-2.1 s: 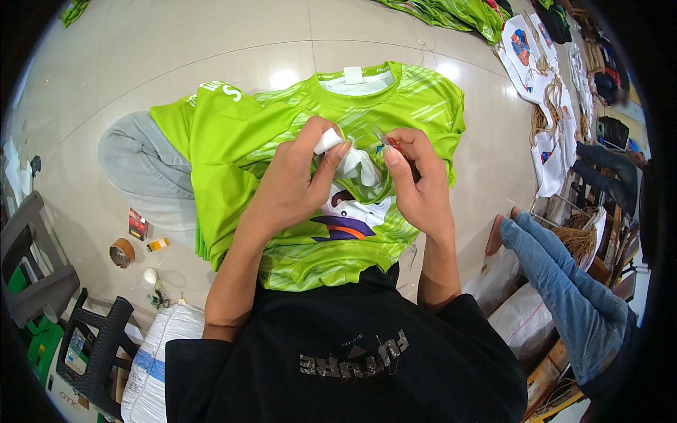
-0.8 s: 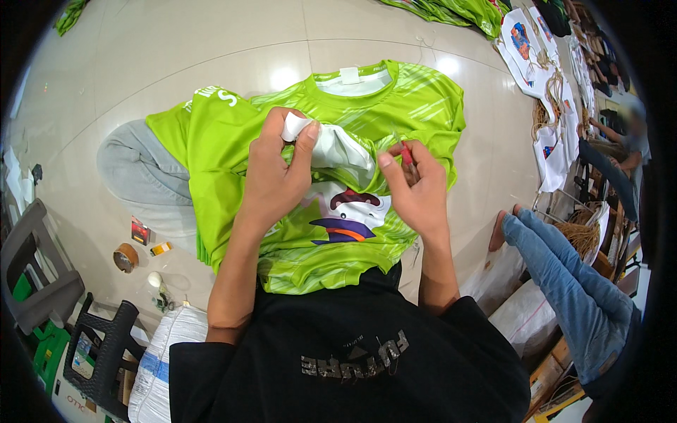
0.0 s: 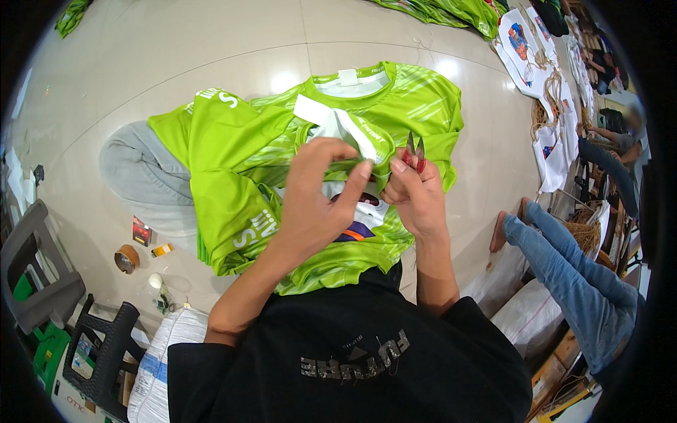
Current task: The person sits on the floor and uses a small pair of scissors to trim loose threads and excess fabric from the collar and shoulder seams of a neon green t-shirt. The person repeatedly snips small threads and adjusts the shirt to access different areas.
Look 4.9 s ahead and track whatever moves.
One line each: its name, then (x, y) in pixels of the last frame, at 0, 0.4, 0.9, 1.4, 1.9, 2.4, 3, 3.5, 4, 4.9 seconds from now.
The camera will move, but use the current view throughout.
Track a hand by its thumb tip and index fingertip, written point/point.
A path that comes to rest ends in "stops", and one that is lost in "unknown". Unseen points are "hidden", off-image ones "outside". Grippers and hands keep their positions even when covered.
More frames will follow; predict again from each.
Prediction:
small red-handled thread scissors: (415, 155) (396, 161) (388, 172) (386, 170) (383, 168) (384, 166) (404, 158) (434, 135) (431, 141) (417, 168)
neon green printed t-shirt: (317, 201) (334, 207) (334, 208) (334, 208) (334, 209) (334, 209) (337, 201) (310, 195) (313, 198) (328, 205)
left hand: (357, 166)/(345, 154) (367, 166)/(362, 164) (353, 157)/(354, 154) (354, 159)/(355, 156) (355, 161)/(357, 159) (356, 161)/(357, 159) (351, 151)/(354, 152) (372, 197)/(377, 176) (378, 221)/(393, 201) (332, 163)/(319, 136)
right hand: (393, 162)/(393, 173) (382, 168)/(377, 174) (377, 181)/(387, 165) (376, 180)/(387, 163) (376, 175)/(384, 162) (374, 176)/(382, 160) (386, 162)/(393, 151) (418, 135)/(412, 136) (411, 143)/(403, 148) (394, 167)/(393, 167)

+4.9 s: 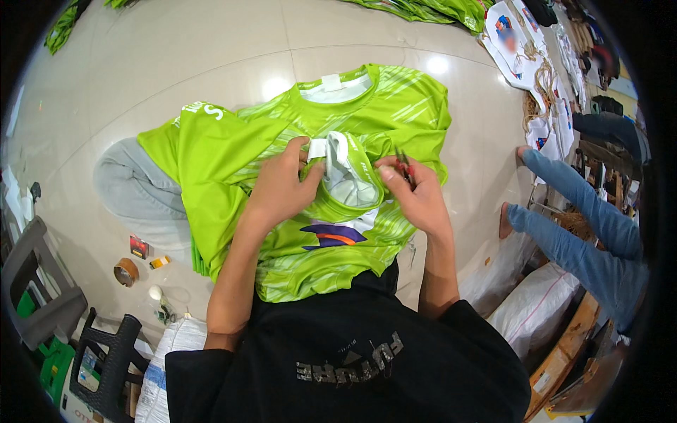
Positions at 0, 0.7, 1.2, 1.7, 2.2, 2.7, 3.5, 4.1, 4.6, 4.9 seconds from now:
small red-handled thread scissors: (405, 170) (420, 194) (414, 212) (387, 175) (447, 162) (381, 182) (394, 180) (413, 185) (378, 78) (403, 134)
neon green printed t-shirt: (317, 211) (313, 200) (312, 218) (307, 222) (307, 223) (298, 226) (296, 224) (304, 278) stops
neon green printed t-shirt: (354, 116) (354, 116) (354, 116) (354, 116) (354, 116) (354, 116) (354, 116) (354, 116) (305, 163) (300, 179)
left hand: (320, 169)/(305, 143) (214, 197)/(202, 169) (224, 246)/(215, 218) (269, 244)/(259, 238) (283, 225)/(273, 230) (233, 242)/(229, 241) (225, 191)/(206, 196) (171, 261)/(160, 249) (266, 238)/(250, 234) (346, 121)/(352, 123)
right hand: (381, 171)/(381, 170) (407, 199)/(396, 173) (390, 212)/(393, 207) (374, 174)/(388, 175) (409, 153)/(404, 134) (356, 189)/(362, 177) (382, 186)/(388, 179) (393, 188)/(407, 194) (363, 79)/(386, 84) (384, 130)/(394, 139)

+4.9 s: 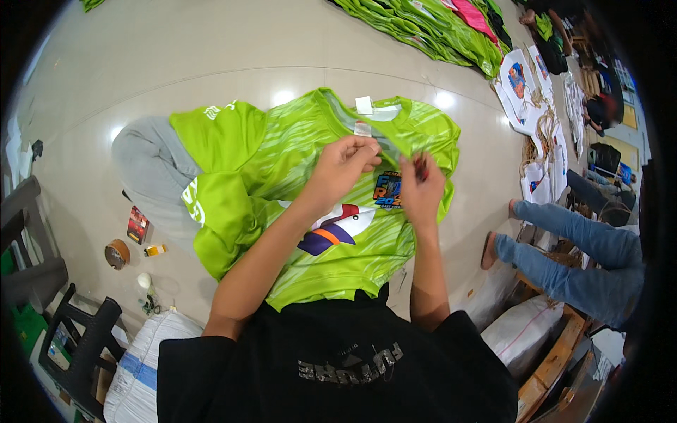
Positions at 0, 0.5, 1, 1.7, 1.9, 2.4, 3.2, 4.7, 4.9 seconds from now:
small red-handled thread scissors: (419, 165) (415, 199) (400, 185) (395, 187) (393, 185) (407, 173) stops
left hand: (375, 145)/(377, 148) (374, 163)/(378, 165) (366, 151)/(370, 158) (373, 165)/(374, 157) (372, 164)/(374, 157) (372, 158)/(374, 162) (380, 166)/(377, 176) stops
right hand: (403, 159)/(409, 168) (402, 195)/(405, 187) (389, 190)/(400, 173) (383, 190)/(394, 175) (383, 191)/(393, 175) (412, 186)/(414, 164) (418, 182)/(414, 161) (414, 179)/(410, 165) (414, 179)/(410, 165)

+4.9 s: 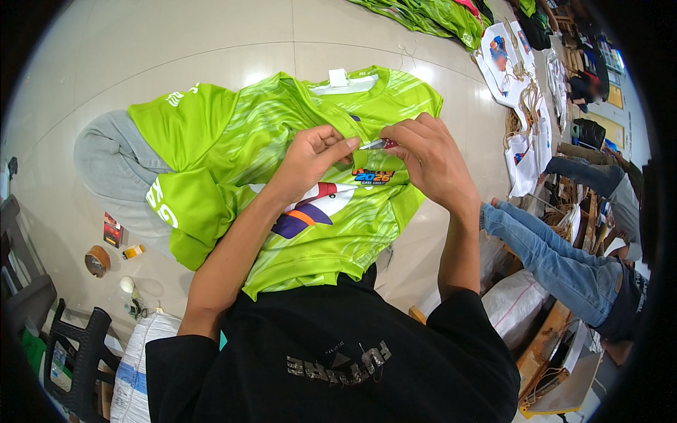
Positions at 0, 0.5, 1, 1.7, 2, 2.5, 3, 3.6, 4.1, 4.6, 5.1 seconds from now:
small red-handled thread scissors: (383, 144) (399, 137) (378, 192) (380, 203) (373, 139) (354, 126) stops
neon green printed t-shirt: (328, 174) (329, 174) (322, 170) (319, 167) stops
left hand: (356, 143)/(353, 151) (351, 139)/(353, 149) (333, 122)/(332, 113) (302, 104)/(301, 104) (304, 104)/(306, 102) (313, 106)/(315, 100) (318, 109)/(320, 105) (319, 109)/(321, 106) (322, 111)/(322, 110) stops
right hand: (394, 152)/(389, 137) (390, 147)/(395, 129) (380, 193)/(370, 179) (378, 207)/(371, 192) (367, 154)/(372, 134) (349, 137)/(355, 119) (354, 139)/(360, 122) (357, 142)/(362, 125) (361, 144)/(364, 126) (359, 141)/(364, 124) (360, 138)/(365, 124)

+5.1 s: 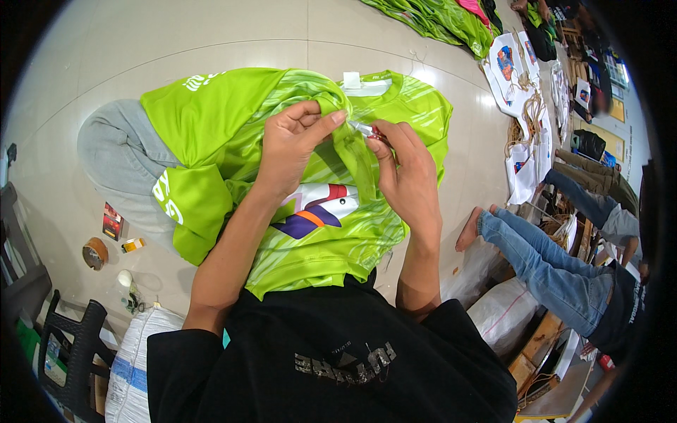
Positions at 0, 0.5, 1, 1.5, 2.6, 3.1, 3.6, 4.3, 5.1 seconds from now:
small red-handled thread scissors: (371, 132) (394, 134) (376, 135) (388, 133) (378, 149) (451, 113) (366, 159) (406, 172) (355, 116)
left hand: (340, 116)/(336, 117) (339, 114)/(337, 114) (341, 116)/(334, 118) (339, 117)/(336, 118) (342, 118)/(336, 121) (339, 114)/(335, 117) (308, 103)/(309, 93) (268, 102)/(267, 91) (294, 107)/(290, 123)
right hand: (374, 142)/(379, 129) (384, 143)/(390, 130) (349, 136)/(362, 121) (367, 125)/(370, 118) (355, 140)/(361, 132) (419, 97)/(426, 86) (334, 163)/(352, 140) (391, 174)/(397, 165) (339, 125)/(348, 115)

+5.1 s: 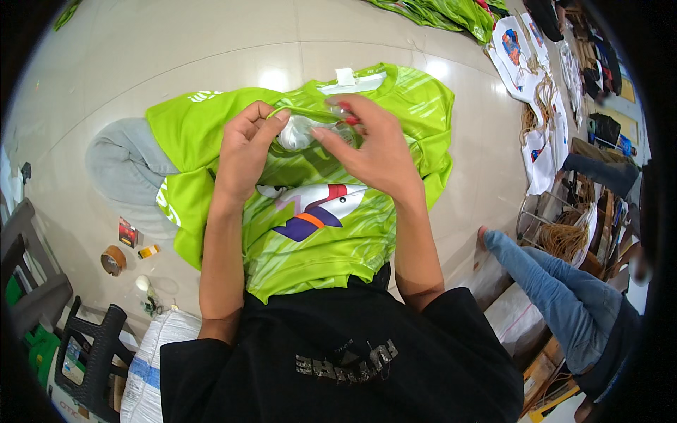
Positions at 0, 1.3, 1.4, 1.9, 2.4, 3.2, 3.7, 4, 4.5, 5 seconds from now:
small red-handled thread scissors: (345, 113) (364, 145) (367, 144) (362, 122) (349, 114) (349, 146) (347, 148) (352, 146) (343, 148) (344, 150)
neon green printed t-shirt: (323, 169) (314, 180) stops
left hand: (283, 110)/(281, 127) (319, 159)/(327, 149) (319, 159)/(327, 149) (302, 133)/(312, 135) (312, 142)/(316, 140) (313, 136)/(319, 136) (313, 139)/(319, 141) stops
right hand: (328, 125)/(339, 113) (329, 148)/(332, 141) (331, 146)/(334, 141) (333, 127)/(336, 123) (325, 116)/(331, 110) (348, 158)/(354, 137) (345, 160)/(350, 140) (350, 158)/(354, 138) (340, 162)/(343, 144) (344, 161)/(346, 143)

